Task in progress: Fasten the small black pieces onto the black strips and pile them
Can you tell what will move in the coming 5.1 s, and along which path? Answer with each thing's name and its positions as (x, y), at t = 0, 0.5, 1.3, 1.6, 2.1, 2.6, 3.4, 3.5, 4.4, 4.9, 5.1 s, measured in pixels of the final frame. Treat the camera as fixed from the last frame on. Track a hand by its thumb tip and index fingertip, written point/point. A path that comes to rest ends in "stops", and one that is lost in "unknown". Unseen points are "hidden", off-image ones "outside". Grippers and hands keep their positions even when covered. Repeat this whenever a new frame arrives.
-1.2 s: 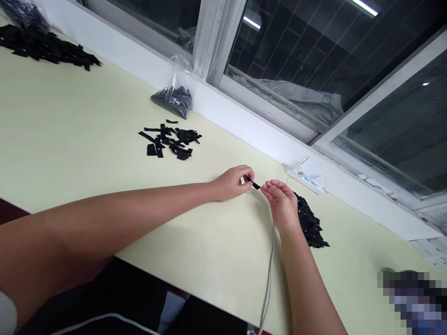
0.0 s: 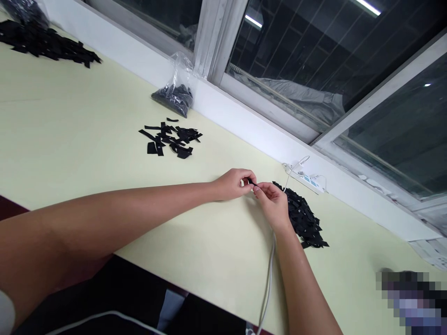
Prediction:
black fabric strip: hidden hidden hidden hidden hidden hidden (236, 170) (241, 181) (237, 184) stops
left hand: (253, 187)/(256, 187) (252, 191)/(251, 191) (260, 204)/(259, 173) (260, 178)/(248, 171) (251, 183)/(236, 179) (196, 154)/(199, 147) (237, 172)/(241, 173) (241, 184)/(247, 186) (239, 189)/(244, 189) (240, 191)/(240, 192) (240, 189)/(240, 191)
right hand: (254, 188)/(255, 187) (253, 189)/(253, 191) (307, 208)/(310, 209) (313, 195)/(321, 207) (262, 189)/(273, 202) (261, 190)/(271, 201) (251, 185)/(252, 186) (246, 186)/(244, 180) (245, 187)/(243, 190) (246, 188)/(249, 185) (246, 190)/(245, 190)

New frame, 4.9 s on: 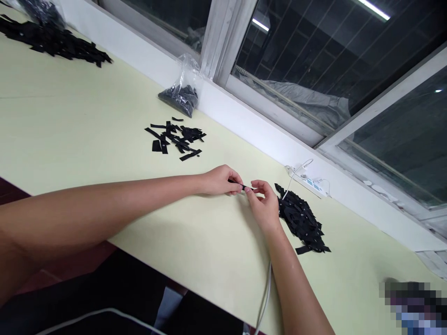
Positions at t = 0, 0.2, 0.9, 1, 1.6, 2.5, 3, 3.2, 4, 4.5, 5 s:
black fabric strip: (240, 185) (241, 186) (244, 189) (244, 188) (243, 187) (242, 187) (241, 187) (241, 187) (237, 189) (238, 189) (239, 194)
left hand: (242, 191)/(242, 192) (242, 189)/(242, 191) (241, 194)/(242, 199) (239, 194)/(239, 201) (237, 195)/(236, 204) (237, 195)/(235, 204) (239, 189)/(242, 194) (239, 188)/(242, 191) (244, 187)/(244, 190) (243, 190)/(247, 187) (243, 182)/(242, 180)
right hand: (248, 188)/(251, 185) (248, 190)/(247, 190) (244, 193)/(245, 191) (243, 193)/(245, 191) (243, 197)/(244, 191) (243, 196)/(243, 191) (242, 192)/(242, 188) (244, 190)/(243, 187) (245, 189)/(244, 191) (246, 191)/(244, 191) (248, 191)/(246, 190)

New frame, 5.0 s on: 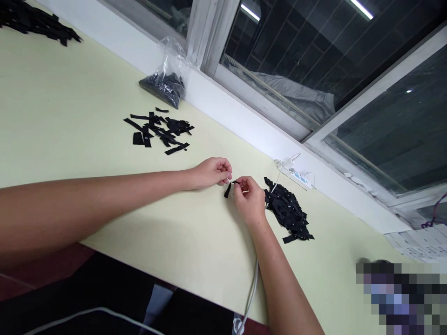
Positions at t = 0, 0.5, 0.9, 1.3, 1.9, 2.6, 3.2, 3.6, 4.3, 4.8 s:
black fabric strip: (228, 189) (228, 189) (230, 191) (228, 195) (229, 196) (238, 187) stops
thin white stick: (244, 190) (244, 190) hidden hidden hidden (248, 182) (252, 182) stops
left hand: (232, 176)/(232, 174) (235, 179)/(233, 183) (230, 177)/(233, 179) (231, 184)/(227, 186) (172, 225)/(178, 231) (234, 180)/(238, 179) (241, 182)/(244, 178) (246, 182)/(243, 178) (243, 181)/(240, 177) (242, 181)/(241, 179)
right hand: (237, 185)/(235, 184) (237, 185)/(234, 183) (236, 187)/(232, 185) (237, 190)/(231, 188) (237, 192)/(232, 188) (243, 182)/(247, 178) (244, 180)/(248, 179) stops

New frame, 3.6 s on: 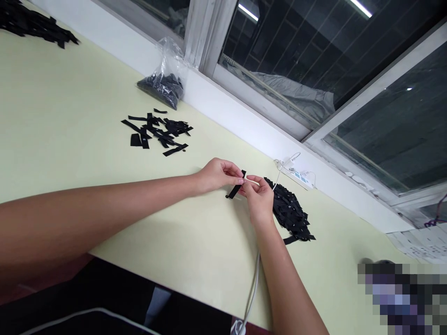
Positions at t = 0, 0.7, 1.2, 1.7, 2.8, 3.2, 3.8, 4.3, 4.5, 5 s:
black fabric strip: (237, 186) (235, 186) (237, 186) (242, 177) (241, 177) (237, 176) stops
left hand: (245, 183)/(242, 179) (242, 182)/(239, 177) (241, 182)/(240, 179) (243, 179)/(240, 181) (242, 180)/(240, 178) (240, 181)/(241, 178) (240, 178)/(238, 178) stops

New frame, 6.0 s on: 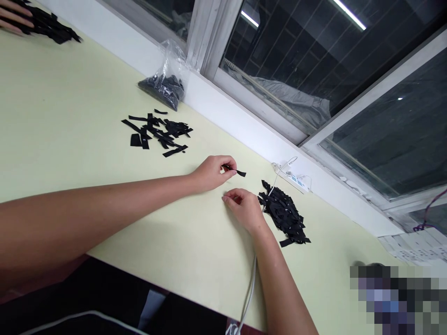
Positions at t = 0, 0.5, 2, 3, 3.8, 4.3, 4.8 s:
black fabric strip: (236, 171) (236, 173) (237, 185) stops
left hand: (236, 172)/(236, 173) (235, 174)/(236, 176) (238, 189)/(240, 188) (237, 188)/(240, 186) (237, 191)/(237, 189) (238, 187)/(239, 187) (237, 187)/(237, 187)
right hand: (226, 198)/(224, 199) (228, 197)/(230, 201) (243, 185)/(246, 182) (240, 187)/(241, 183) (237, 188)/(238, 185) (239, 185)/(241, 181) (238, 186)/(239, 182)

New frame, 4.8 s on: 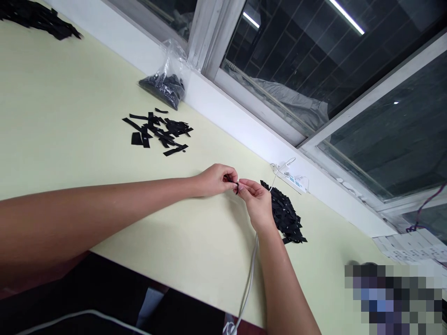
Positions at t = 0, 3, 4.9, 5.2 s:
left hand: (236, 187)/(236, 187) (237, 185)/(237, 184) (248, 204)/(252, 211) (209, 148)/(209, 145)
right hand: (238, 185)/(239, 182) (257, 242)/(258, 237) (215, 205)/(206, 214) (235, 188)/(234, 191)

